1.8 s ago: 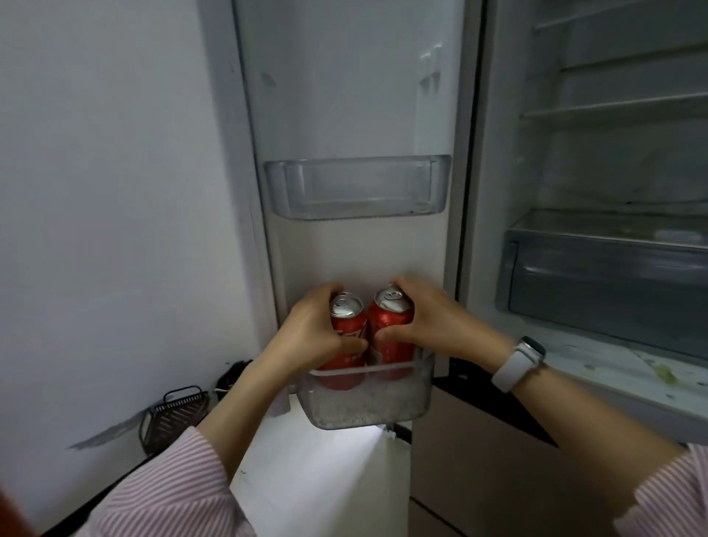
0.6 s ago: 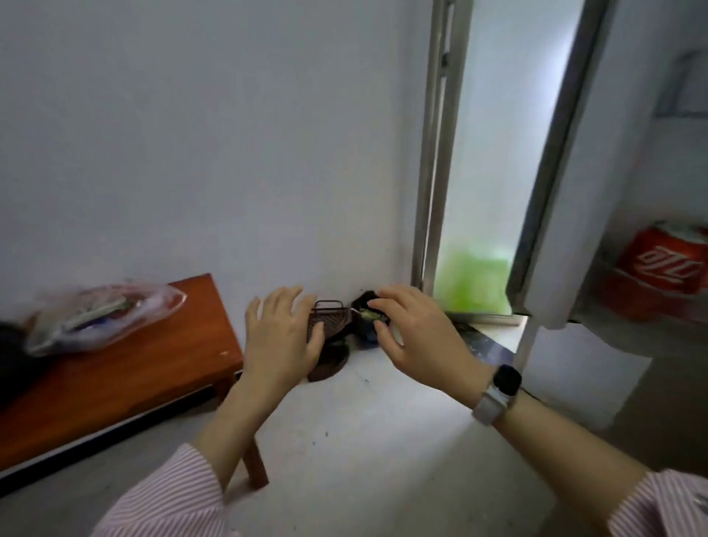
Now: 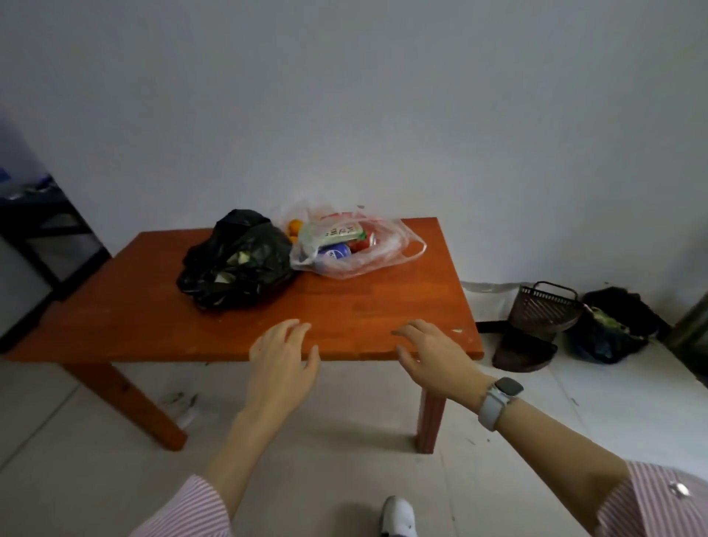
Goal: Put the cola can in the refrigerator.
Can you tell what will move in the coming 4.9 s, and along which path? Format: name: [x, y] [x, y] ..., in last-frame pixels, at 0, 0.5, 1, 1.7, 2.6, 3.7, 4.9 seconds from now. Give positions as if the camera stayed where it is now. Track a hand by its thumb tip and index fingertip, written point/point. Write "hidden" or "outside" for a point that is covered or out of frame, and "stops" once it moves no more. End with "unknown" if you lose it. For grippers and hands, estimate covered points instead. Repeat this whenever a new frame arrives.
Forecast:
clear plastic bag with red print: [354, 245] [354, 245] [351, 261] [360, 284] [357, 276] [361, 287] [353, 274]
left hand: [313, 344]/[305, 324] [320, 231]/[309, 215] [336, 231]/[322, 216] [356, 271]/[354, 268] [322, 260]/[326, 248] [336, 254]/[330, 259] [309, 263]/[314, 264]
right hand: [396, 339]/[391, 322] [370, 226]/[372, 215] [348, 225]/[351, 213] [369, 251]/[372, 253] [365, 246]/[358, 239] [368, 250]/[362, 254] [356, 259]/[363, 248]

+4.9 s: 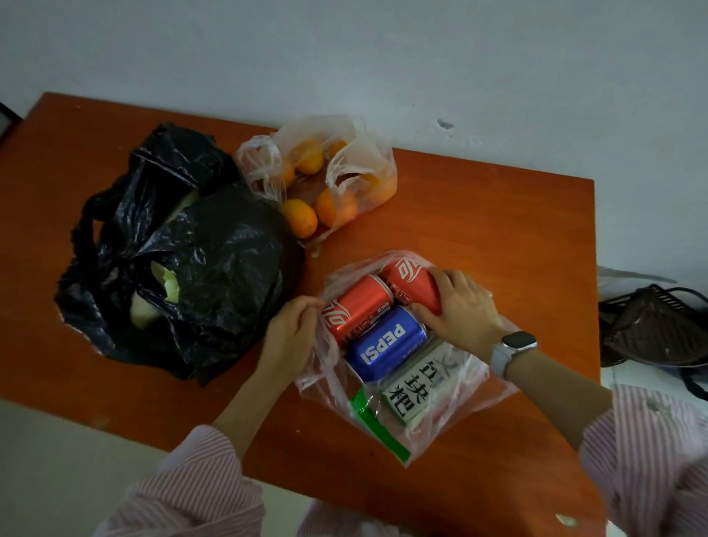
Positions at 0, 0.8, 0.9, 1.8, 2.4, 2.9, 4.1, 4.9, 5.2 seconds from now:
red cola can: [356, 308] [353, 298] [346, 290] [400, 516] hidden hidden hidden hidden hidden
red cola can: [414, 285] [443, 286] [456, 276] outside hidden hidden hidden hidden hidden
left hand: [313, 305]/[325, 300] [366, 324]/[345, 269] [360, 312]/[337, 259] outside/[406, 461] unknown
right hand: [412, 301]/[430, 263] [427, 304]/[424, 266] [438, 295]/[440, 254] outside unknown

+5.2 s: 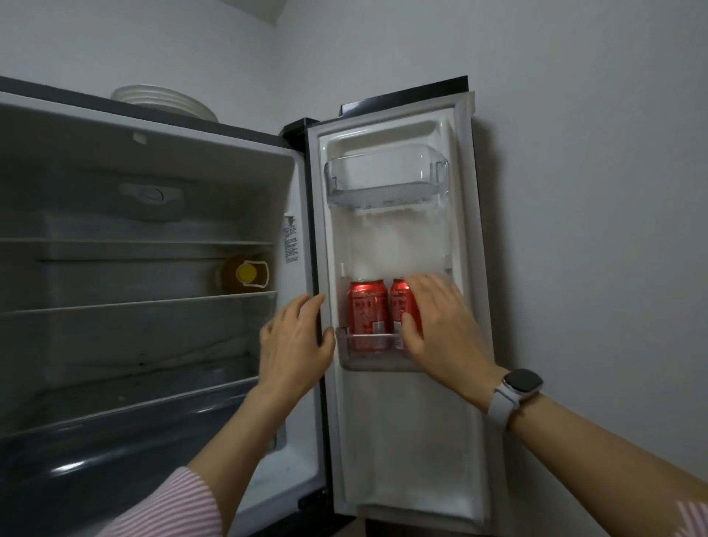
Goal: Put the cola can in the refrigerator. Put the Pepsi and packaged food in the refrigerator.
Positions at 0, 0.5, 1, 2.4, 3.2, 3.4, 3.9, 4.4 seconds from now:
left hand: [334, 321]/[320, 281] outside unknown
right hand: [402, 312]/[405, 281] outside unknown

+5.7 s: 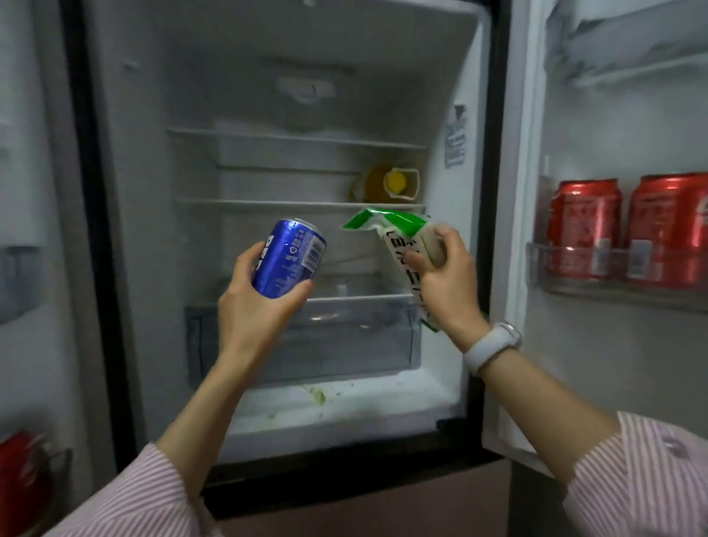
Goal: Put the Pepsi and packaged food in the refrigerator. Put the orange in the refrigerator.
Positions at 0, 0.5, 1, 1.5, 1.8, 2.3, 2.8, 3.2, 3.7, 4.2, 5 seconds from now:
blue Pepsi can: [289, 260] [222, 152] [231, 178] [237, 189] [232, 195] [217, 365] outside outside outside outside hidden
green and white food packet: [409, 252] [320, 184] [292, 198] [292, 201] [307, 199] [307, 199] [307, 199] [307, 199] [307, 199] hidden hidden
left hand: [313, 284]/[272, 241] [242, 173]/[201, 133] [248, 197]/[212, 161] [254, 209]/[220, 171] [251, 216]/[214, 178] [227, 403]/[209, 341] outside unknown
right hand: [405, 247]/[418, 225] [311, 198]/[299, 176] [293, 190]/[289, 182] [296, 196]/[292, 192] [294, 194]/[294, 176] [247, 376]/[204, 327] outside outside outside outside unknown

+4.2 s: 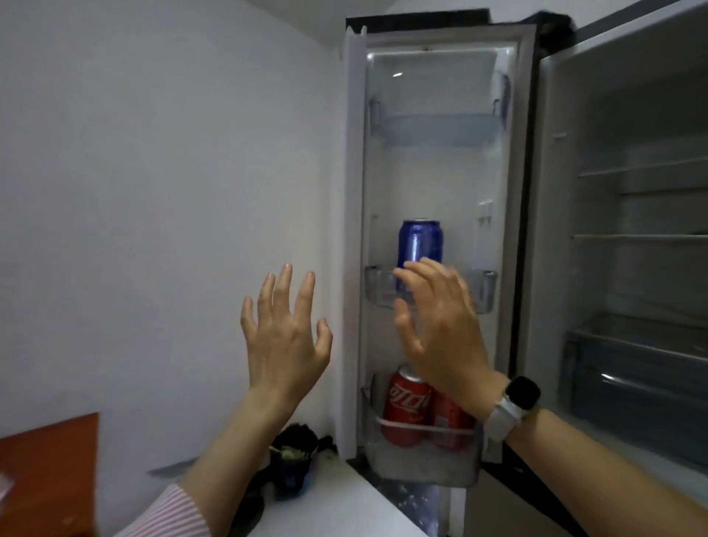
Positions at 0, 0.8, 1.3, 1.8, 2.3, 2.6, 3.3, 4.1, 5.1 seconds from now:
left hand: [321, 320]/[308, 283] outside outside outside outside outside outside outside outside
right hand: [400, 298]/[399, 269] outside outside outside outside outside [16, 423]/[14, 429] outside outside

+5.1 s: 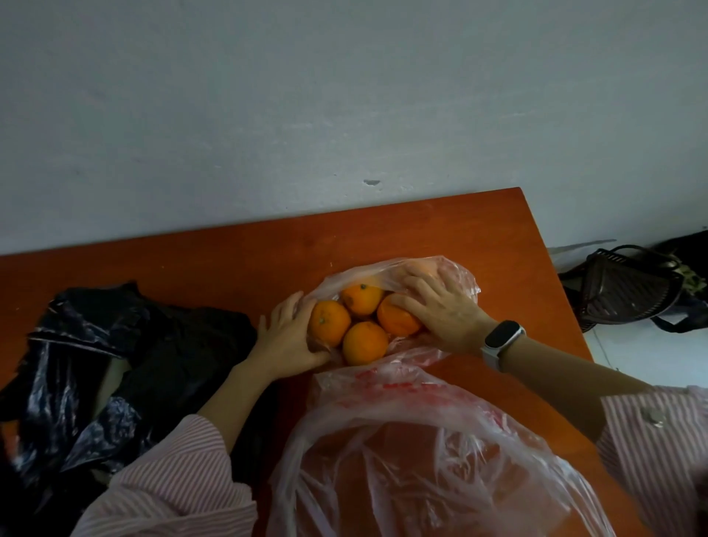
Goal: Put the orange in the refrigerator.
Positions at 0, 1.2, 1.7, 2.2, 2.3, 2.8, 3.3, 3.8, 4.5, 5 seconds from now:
clear plastic bag of oranges: [382, 310] [371, 325] [371, 325] hidden hidden hidden hidden hidden hidden hidden
orange: [329, 322] [285, 304] outside hidden hidden hidden hidden hidden hidden hidden
glossy deep-colored orange: [398, 316] [409, 298] outside hidden hidden hidden hidden hidden hidden hidden
left hand: [343, 355]/[315, 293] [317, 320]/[266, 276] outside/[422, 491] unknown
right hand: [428, 353]/[399, 298] [391, 333]/[413, 261] outside unknown

